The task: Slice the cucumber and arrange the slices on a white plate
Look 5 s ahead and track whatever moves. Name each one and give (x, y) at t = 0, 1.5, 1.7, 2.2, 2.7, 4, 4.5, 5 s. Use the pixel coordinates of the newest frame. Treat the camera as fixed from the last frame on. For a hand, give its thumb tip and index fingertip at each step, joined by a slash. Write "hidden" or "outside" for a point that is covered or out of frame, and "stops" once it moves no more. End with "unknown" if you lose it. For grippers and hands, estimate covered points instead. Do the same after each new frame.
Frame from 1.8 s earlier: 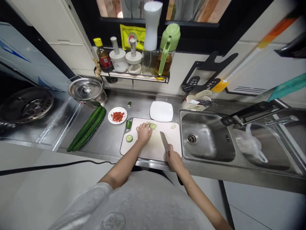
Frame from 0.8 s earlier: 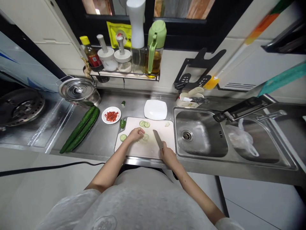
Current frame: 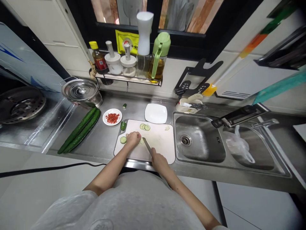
kitchen knife: (149, 148) (148, 152) (150, 154) (150, 155) stops
thin cucumber slice: (142, 141) (142, 141) (142, 141) (142, 141) (144, 142) (129, 140) (128, 139) (138, 137)
left hand: (139, 137)/(141, 137) (139, 138)/(141, 138) (140, 138)/(140, 138) (139, 140)/(141, 138) (142, 142)/(142, 140) (128, 140)/(127, 139) (128, 138)/(126, 138) (136, 137)/(136, 135)
right hand: (156, 158)/(152, 151) (155, 162)/(151, 156) (157, 165)/(153, 158) (157, 167)/(154, 159) (157, 167)/(154, 159) (157, 166)/(155, 160) stops

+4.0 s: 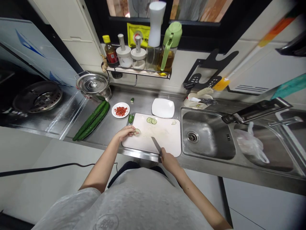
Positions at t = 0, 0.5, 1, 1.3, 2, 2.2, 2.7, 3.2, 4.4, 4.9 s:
kitchen knife: (157, 146) (157, 146) (159, 146) (167, 145) (169, 145) (169, 144) (169, 144) (168, 144) (155, 136) (155, 136)
short cucumber chunk: (131, 118) (131, 118) (131, 118) (131, 118) (131, 118) (131, 118) (131, 118) (146, 126) (151, 134) (151, 134)
thin cucumber slice: (137, 131) (136, 131) (145, 130) (164, 125) (178, 122) (175, 123) stops
left hand: (136, 131)/(135, 130) (135, 130)/(134, 129) (143, 129)/(143, 127) (163, 126)/(164, 124) (176, 122)/(177, 121) (171, 119)/(170, 119) (136, 120)/(128, 115) (148, 129)/(146, 123) (150, 134)/(151, 133) (150, 133)/(152, 132)
right hand: (163, 157)/(161, 152) (164, 157)/(161, 150) (165, 156)/(163, 151) (171, 154)/(170, 150) (175, 155)/(172, 151) (174, 154)/(172, 149) (173, 152)/(171, 148) (172, 152)/(171, 148) (161, 147)/(159, 142) (161, 147)/(158, 141)

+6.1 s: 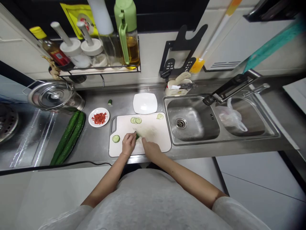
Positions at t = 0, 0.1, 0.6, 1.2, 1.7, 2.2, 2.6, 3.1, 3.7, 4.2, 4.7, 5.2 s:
kitchen knife: (140, 135) (140, 135) (140, 135) (140, 135) (140, 135) (140, 135) (139, 135) (138, 137) (146, 132) (144, 134) (147, 138) (156, 139)
short cucumber chunk: (137, 135) (137, 135) (137, 135) (137, 135) (137, 135) (137, 135) (136, 136) (134, 137) (116, 128) (111, 126) stops
thin cucumber slice: hidden hidden hidden hidden hidden hidden hidden (136, 135) (143, 129) (139, 131) (136, 136) (135, 136)
left hand: (135, 137)/(137, 135) (135, 137)/(137, 135) (135, 137)/(137, 135) (135, 137)/(137, 134) (135, 136)/(137, 134) (135, 136)/(137, 133) (134, 136)/(136, 134) (132, 137)/(134, 134) (120, 128)/(116, 123) (115, 126)/(108, 122) (137, 135)/(137, 133) (133, 134)/(135, 133)
right hand: (147, 146)/(143, 140) (147, 146)/(143, 141) (148, 148)/(144, 142) (148, 147)/(144, 142) (148, 146)/(144, 142) (149, 146)/(144, 141) (146, 147)/(144, 142) (146, 147)/(143, 140) (156, 143)/(152, 136) (154, 142)/(150, 136) (155, 139)/(152, 134) (166, 144)/(165, 141)

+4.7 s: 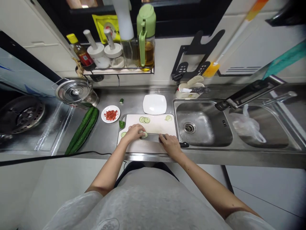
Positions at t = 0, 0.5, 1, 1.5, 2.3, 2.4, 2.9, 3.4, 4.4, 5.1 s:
kitchen knife: (155, 137) (163, 139) (155, 142) (152, 144) (151, 144) (151, 145) (153, 146) stops
thin cucumber slice: (144, 135) (143, 135) (144, 136) (144, 136) (144, 136) (144, 136) (144, 136) (145, 136) (124, 134) (124, 135)
left hand: (145, 134)/(145, 132) (141, 133)/(143, 132) (141, 133)/(143, 132) (141, 134)/(143, 133) (141, 134)/(143, 133) (141, 134)/(143, 133) (141, 134)/(143, 133) (142, 136)/(143, 134) (124, 135)/(122, 133) (123, 131)/(121, 128)
right hand: (162, 139)/(160, 134) (173, 145)/(173, 143) (162, 150)/(162, 150) (159, 153)/(158, 151) (159, 152)/(157, 151) (158, 152)/(156, 151) (162, 157)/(160, 154) (163, 156)/(161, 155) (161, 153)/(160, 153) (161, 154)/(160, 154)

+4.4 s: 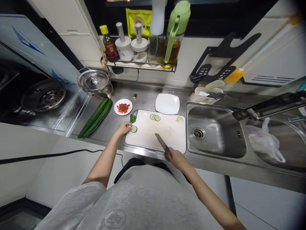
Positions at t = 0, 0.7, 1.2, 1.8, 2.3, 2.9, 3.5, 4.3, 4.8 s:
kitchen knife: (163, 144) (162, 144) (169, 143) (171, 143) (169, 141) (160, 141) (159, 139) (159, 139) (161, 142)
thin cucumber slice: (152, 117) (152, 117) (155, 118) (158, 118) (152, 131) stops
left hand: (134, 129)/(132, 127) (133, 125)/(132, 122) (156, 119)/(155, 115) (158, 120)/(160, 117) (153, 128)/(156, 128) (148, 129)/(150, 130) stops
right hand: (169, 153)/(168, 152) (169, 153)/(168, 153) (174, 152)/(173, 152) (177, 152)/(176, 152) (175, 151)/(174, 151) (167, 149)/(166, 149) (167, 149)/(165, 147) (168, 147)/(165, 145) (171, 151)/(167, 147)

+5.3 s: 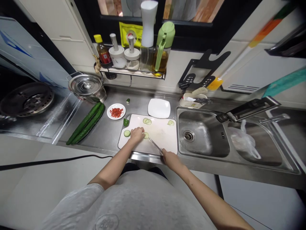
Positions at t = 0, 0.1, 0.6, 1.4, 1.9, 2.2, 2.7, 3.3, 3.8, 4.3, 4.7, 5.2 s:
kitchen knife: (156, 146) (156, 146) (158, 146) (158, 145) (157, 146) (159, 145) (162, 143) (160, 141) (153, 143) (151, 143) stops
thin cucumber slice: (146, 135) (146, 135) (145, 135) (127, 132) stops
thin cucumber slice: (146, 121) (146, 121) (146, 121) (146, 121) (146, 121) (146, 121) (149, 121) (146, 131) (145, 136) stops
left hand: (144, 134)/(144, 132) (143, 134)/(144, 132) (144, 135)/(145, 133) (125, 131)/(124, 130) (124, 130)/(123, 129) (137, 123)/(138, 121) (148, 121)/(150, 119) (144, 129)/(144, 128) (142, 133)/(144, 133) stops
right hand: (166, 155)/(163, 153) (165, 155)/(163, 153) (165, 155)/(165, 154) (164, 153)/(162, 152) (164, 153)/(163, 154) (165, 153)/(164, 153) (167, 152)/(166, 151) (165, 149)/(164, 149) (159, 152)/(158, 151) (158, 152)/(156, 150) stops

